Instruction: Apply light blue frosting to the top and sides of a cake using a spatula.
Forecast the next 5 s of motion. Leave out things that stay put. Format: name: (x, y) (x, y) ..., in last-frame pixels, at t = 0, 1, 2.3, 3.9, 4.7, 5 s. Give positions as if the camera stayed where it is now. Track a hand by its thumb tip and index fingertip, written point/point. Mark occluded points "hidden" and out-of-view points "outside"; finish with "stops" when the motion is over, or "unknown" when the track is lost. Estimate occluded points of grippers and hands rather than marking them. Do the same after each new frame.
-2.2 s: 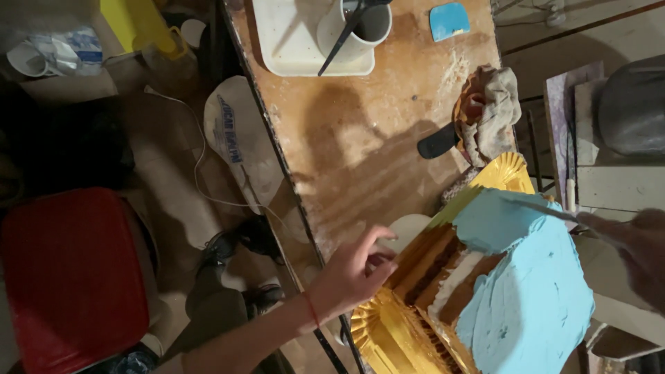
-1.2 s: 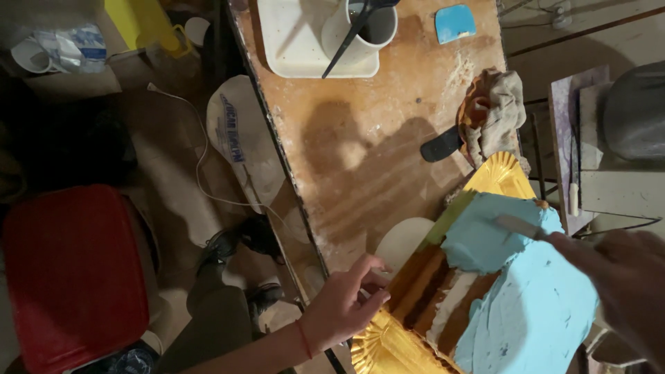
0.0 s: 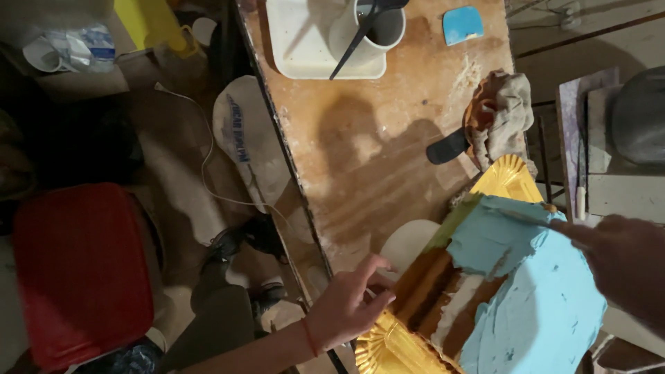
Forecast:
metal icing spatula: (540, 221) (545, 226) (518, 229) hidden outside outside
blue frosted layer cake on gold tray: (503, 293) (497, 291) (501, 288) (496, 306) stops
left hand: (392, 296)/(389, 270) (391, 281)/(391, 258) (389, 287)/(388, 265) (383, 272)/(381, 248) outside outside
right hand: (580, 256)/(556, 230) (582, 272)/(557, 238) (560, 255)/(537, 233) unknown

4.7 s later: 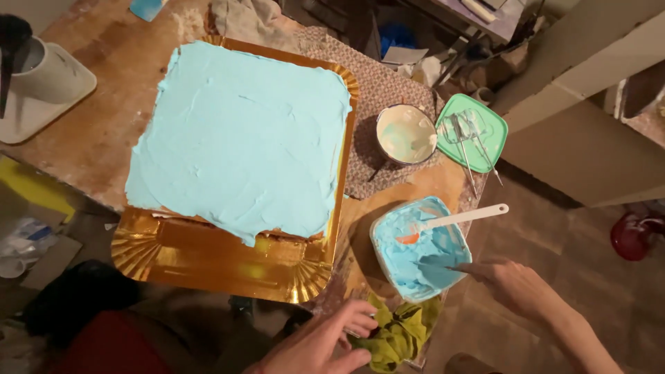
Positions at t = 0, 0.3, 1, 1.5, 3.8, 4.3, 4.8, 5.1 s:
metal icing spatula: (457, 269) (460, 281) (425, 302) (424, 306) (327, 89) (288, 92) (242, 94) (253, 122)
blue frosted layer cake on gold tray: (241, 151) (241, 151) (241, 151) (241, 151) (233, 134) (233, 136) stops
left hand: (366, 357)/(370, 314) (395, 334)/(393, 292) (400, 334)/(399, 293) (370, 350)/(372, 316) (119, 264)/(140, 232) (117, 265)/(136, 234) (111, 232)/(120, 208) (107, 229)/(116, 207)
right hand: (480, 280)/(455, 261) (478, 297)/(454, 276) (439, 313)/(433, 303) (439, 334)/(433, 318) (369, 87)/(336, 80) unknown

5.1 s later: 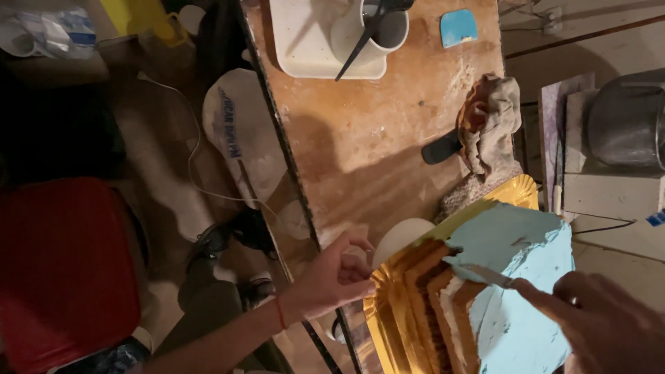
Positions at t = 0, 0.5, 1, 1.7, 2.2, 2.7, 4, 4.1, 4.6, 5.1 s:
metal icing spatula: (503, 280) (542, 283) (559, 243) (482, 276) (508, 265) (514, 249) (587, 279) (586, 278) (536, 279) (510, 331)
blue frosted layer cake on gold tray: (494, 293) (500, 285) (495, 282) (495, 285) (493, 285) (494, 283) (486, 288) (487, 295) (476, 302) (479, 309)
left hand: (373, 285)/(372, 252) (373, 299)/(372, 266) (371, 297)/(369, 266) (371, 296)/(369, 266) (369, 297)/(367, 267) (370, 296)/(367, 267) (363, 284)/(360, 254) (362, 276)/(358, 247) (366, 237)/(362, 208) (368, 224)/(364, 199)
right hand: (552, 323)/(525, 285) (568, 311)/(541, 289) (574, 297)/(547, 264) (531, 312)/(502, 281) (558, 301)/(521, 268) (555, 279)/(521, 256) (612, 327)/(611, 307) (602, 323)/(602, 303) (547, 320)/(553, 294) (515, 372)/(521, 347)

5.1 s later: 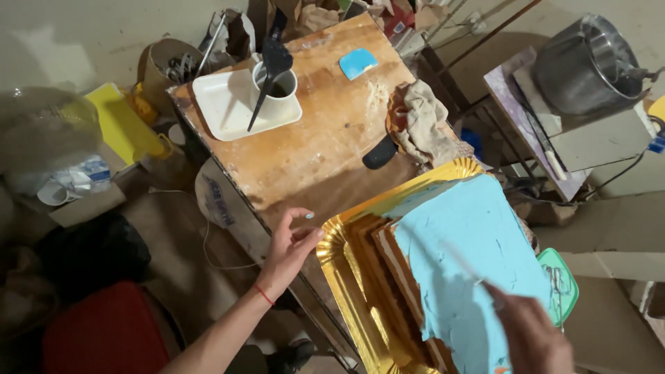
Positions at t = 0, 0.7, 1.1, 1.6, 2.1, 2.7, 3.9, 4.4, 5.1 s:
metal icing spatula: (476, 277) (480, 272) (455, 285) (522, 371) outside outside outside outside outside
blue frosted layer cake on gold tray: (457, 272) (446, 268) (455, 256) (458, 257) (450, 281) stops
left hand: (320, 236)/(313, 219) (323, 225)/(309, 206) (339, 255)/(322, 231) (330, 246)/(317, 224) (318, 352)/(316, 339) outside outside outside outside
right hand: (496, 313)/(488, 287) (540, 316)/(505, 285) (524, 319)/(483, 291) unknown

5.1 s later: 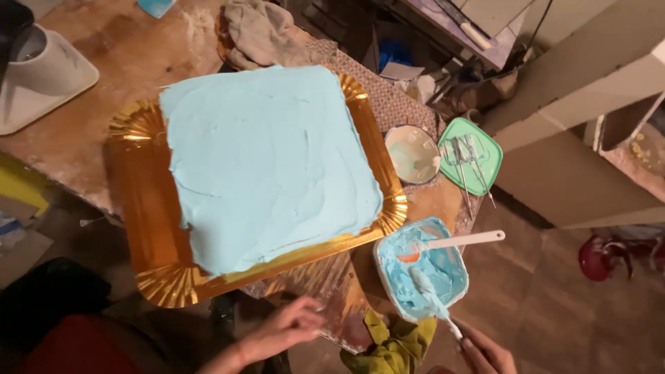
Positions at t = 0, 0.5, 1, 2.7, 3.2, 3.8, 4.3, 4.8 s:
metal icing spatula: (442, 312) (367, 215) (244, 56) hidden hidden (526, 283) (487, 273) (481, 289)
blue frosted layer cake on gold tray: (265, 175) (265, 175) (262, 147) (271, 134) (257, 138) (263, 155) stops
left hand: (320, 334)/(322, 311) (142, 252)/(151, 231) (138, 195)/(142, 172) (187, 229)/(194, 201) (173, 269)/(196, 213) (253, 311)/(261, 291) (391, 311)/(382, 294) (403, 301)/(393, 284)

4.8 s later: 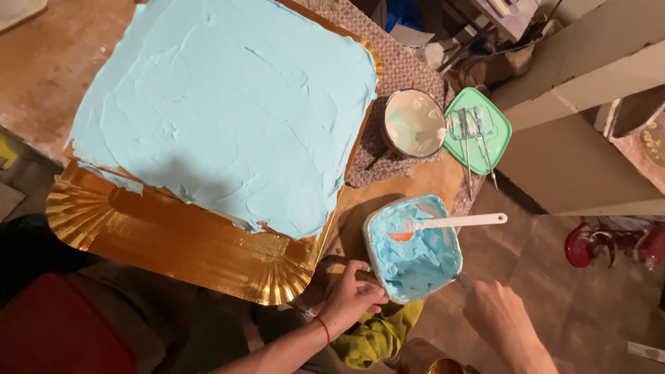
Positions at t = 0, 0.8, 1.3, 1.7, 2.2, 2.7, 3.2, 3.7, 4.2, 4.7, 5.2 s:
metal icing spatula: (462, 280) (468, 306) (550, 158) (392, 75) (342, 97) (272, 126) (306, 102) (291, 99) (303, 111) (261, 83) (277, 135)
blue frosted layer cake on gold tray: (223, 125) (223, 125) (227, 130) (175, 110) (189, 104) (195, 101) (198, 103) (189, 103) (191, 106) (192, 107) (186, 111)
left hand: (380, 289)/(371, 270) (340, 315)/(340, 303) (99, 231)/(130, 206) (60, 212)/(88, 176) (71, 211)/(106, 173) (81, 208)/(110, 172) (88, 208)/(110, 173) (77, 207)/(98, 172) (82, 211)/(102, 174) (81, 200)/(99, 169) (72, 192)/(84, 157)
right hand: (476, 299)/(478, 302) (493, 334)/(486, 320) (562, 207)/(550, 193) (467, 105)/(450, 93) unknown

